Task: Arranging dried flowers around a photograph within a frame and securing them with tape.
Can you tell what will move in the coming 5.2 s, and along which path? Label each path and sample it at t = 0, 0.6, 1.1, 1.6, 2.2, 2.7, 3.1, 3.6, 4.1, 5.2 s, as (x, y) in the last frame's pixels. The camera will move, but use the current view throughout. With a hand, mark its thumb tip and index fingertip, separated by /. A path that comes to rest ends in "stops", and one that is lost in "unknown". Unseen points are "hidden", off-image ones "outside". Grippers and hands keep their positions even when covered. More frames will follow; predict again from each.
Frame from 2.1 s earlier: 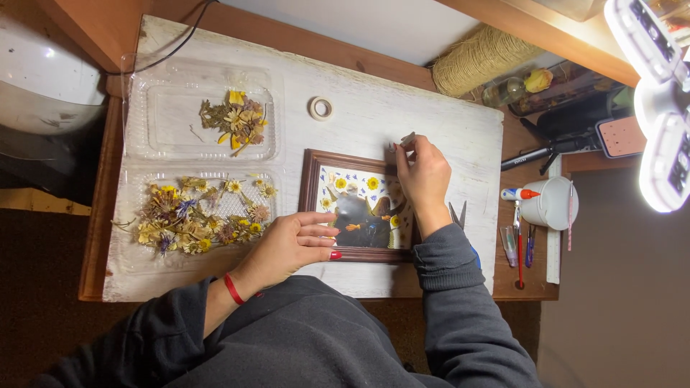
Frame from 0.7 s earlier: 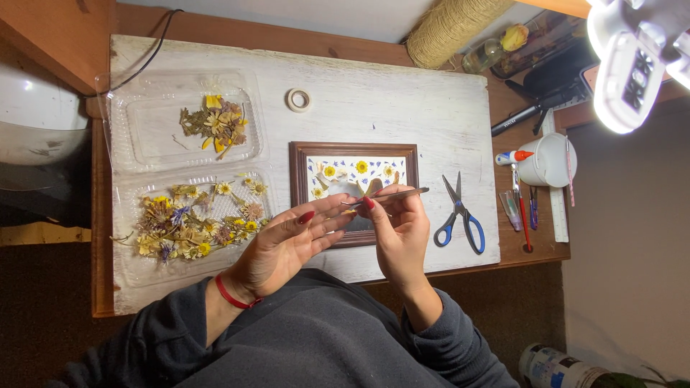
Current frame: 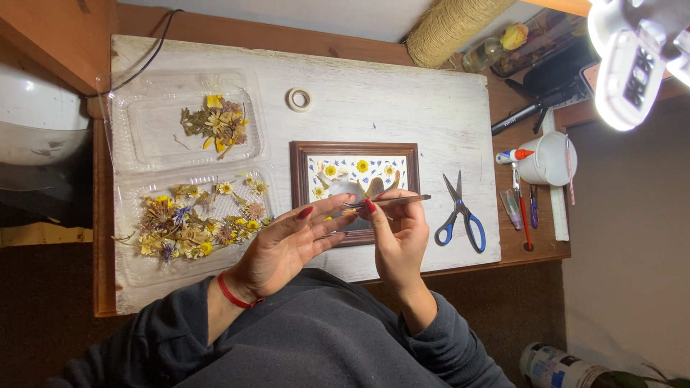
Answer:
metal tweezers: (390, 202) (391, 201) (389, 193) (385, 192) (388, 193) (408, 171) hidden hidden hidden hidden
left hand: (305, 212)/(345, 199) (317, 221)/(346, 194) (313, 214)/(349, 197) (311, 212)/(346, 195) (314, 215)/(345, 195) (328, 229)/(339, 201) (345, 226)/(351, 205) (359, 219)/(364, 192) (361, 220)/(364, 192) (366, 222)/(367, 187)
right hand: (371, 206)/(379, 197) (371, 204)/(381, 197) (375, 200)/(382, 191) (366, 200)/(374, 190) (368, 199)/(375, 192) (391, 182)/(395, 176) (376, 176)/(377, 164) (372, 173)/(367, 169) (369, 176)/(361, 172) (368, 175)/(358, 171)

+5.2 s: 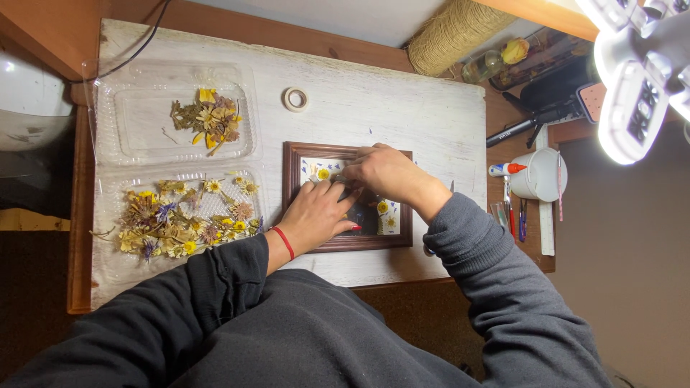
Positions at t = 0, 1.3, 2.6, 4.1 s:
left hand: (353, 228)/(356, 193) (352, 227)/(351, 197) (354, 228)/(347, 201) (322, 224)/(319, 199)
right hand: (358, 181)/(347, 176) (360, 181)/(357, 178) (358, 181)/(353, 171) (387, 126)/(391, 131)

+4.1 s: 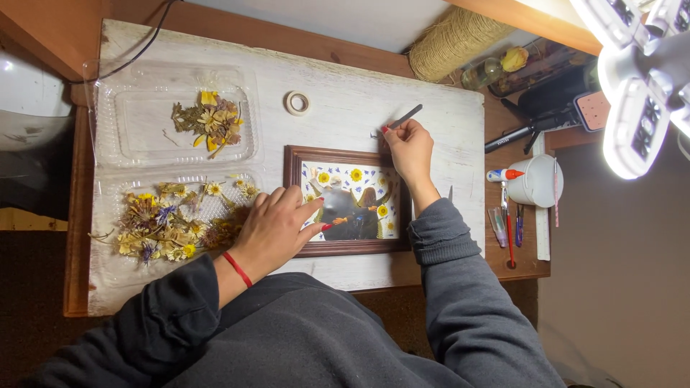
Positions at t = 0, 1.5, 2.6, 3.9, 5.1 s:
metal tweezers: (398, 121) (397, 172) (364, 212) (361, 211) (374, 208)
left hand: (321, 229)/(319, 203) (324, 230)/(322, 207) (330, 207)/(349, 196) stops
right hand: (387, 130)/(391, 135) (387, 177)/(388, 175) (368, 211)/(364, 201) (368, 212)/(363, 200) (372, 206)/(373, 200)

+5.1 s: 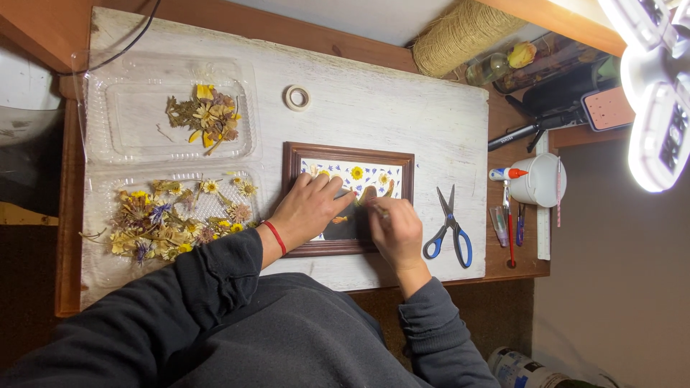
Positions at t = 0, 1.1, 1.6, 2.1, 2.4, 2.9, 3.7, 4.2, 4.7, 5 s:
metal tweezers: (375, 208) (381, 192) (374, 189) (416, 141) (388, 113) (387, 127) stops
small white tape roll: (295, 97) (295, 97) (295, 97) (295, 97) (301, 148) (311, 247) (296, 340) (298, 349) stops
left hand: (334, 203)/(351, 194) (289, 199)/(305, 171) (284, 174)/(292, 161) (295, 108)/(301, 104) (293, 94)/(294, 98) (296, 255)/(299, 254) (294, 360)/(310, 321) (298, 368)/(311, 331) stops
right hand: (374, 207)/(375, 200) (373, 205)/(361, 197) (373, 203)/(370, 204) (409, 151)/(415, 155) (398, 118)/(400, 113) (312, 260)/(313, 229) (311, 344)/(311, 327) (315, 348)/(316, 340) stops

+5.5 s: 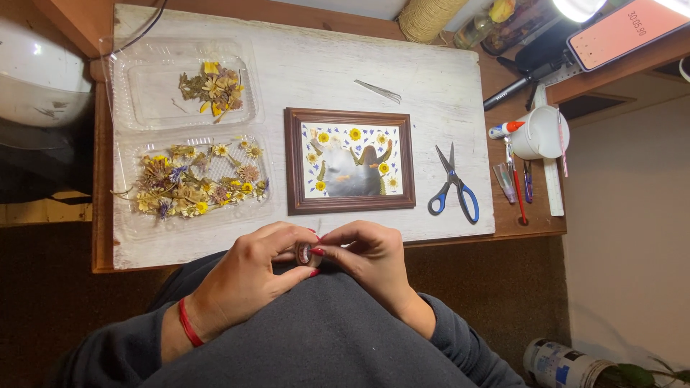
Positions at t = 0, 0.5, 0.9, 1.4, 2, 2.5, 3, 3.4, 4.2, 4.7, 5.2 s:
blue-handled scissors: (453, 178) (453, 178) (452, 177) (455, 179) (416, 216) (378, 242) (377, 242) (376, 243) (365, 240) stops
left hand: (310, 271)/(317, 243) (307, 272)/(317, 239) (304, 267)/(311, 239) (306, 260)/(314, 232) stops
right hand: (323, 249)/(324, 241) (324, 256)/(327, 226) (437, 195)/(450, 179) (444, 203)/(468, 188) (420, 246)/(416, 201) (400, 274)/(381, 233) (399, 273)/(380, 234) (402, 266)/(381, 235) (392, 261)/(370, 231) stops

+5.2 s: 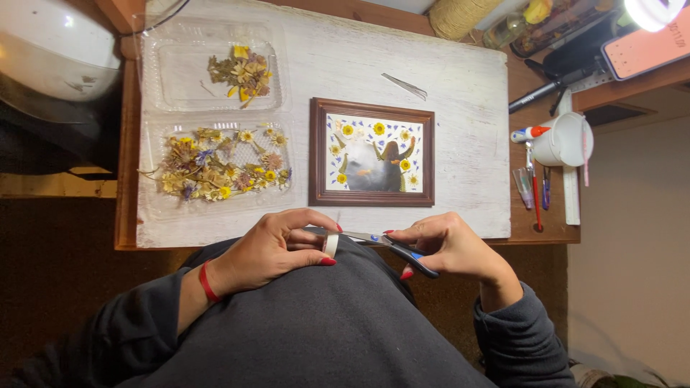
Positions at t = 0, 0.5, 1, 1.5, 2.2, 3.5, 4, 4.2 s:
small white tape roll: (330, 245) (328, 233) (308, 74) (336, 50) (329, 55) stops
blue-handled scissors: (383, 240) (380, 233) (481, 169) (487, 172) (490, 176) stops
left hand: (324, 258)/(338, 232) (323, 251)/(337, 210) (316, 92)/(315, 55) (334, 65)/(340, 45) (355, 163)/(377, 159) (326, 222)/(367, 204) (339, 199)/(360, 181) (331, 182)/(353, 174)
right hand: (410, 265)/(389, 233) (402, 270)/(377, 224) (468, 196)/(490, 178) (476, 197)/(483, 187) (409, 175)/(420, 164) (376, 206)/(404, 195) (432, 192)/(458, 196) (453, 192)/(466, 201)

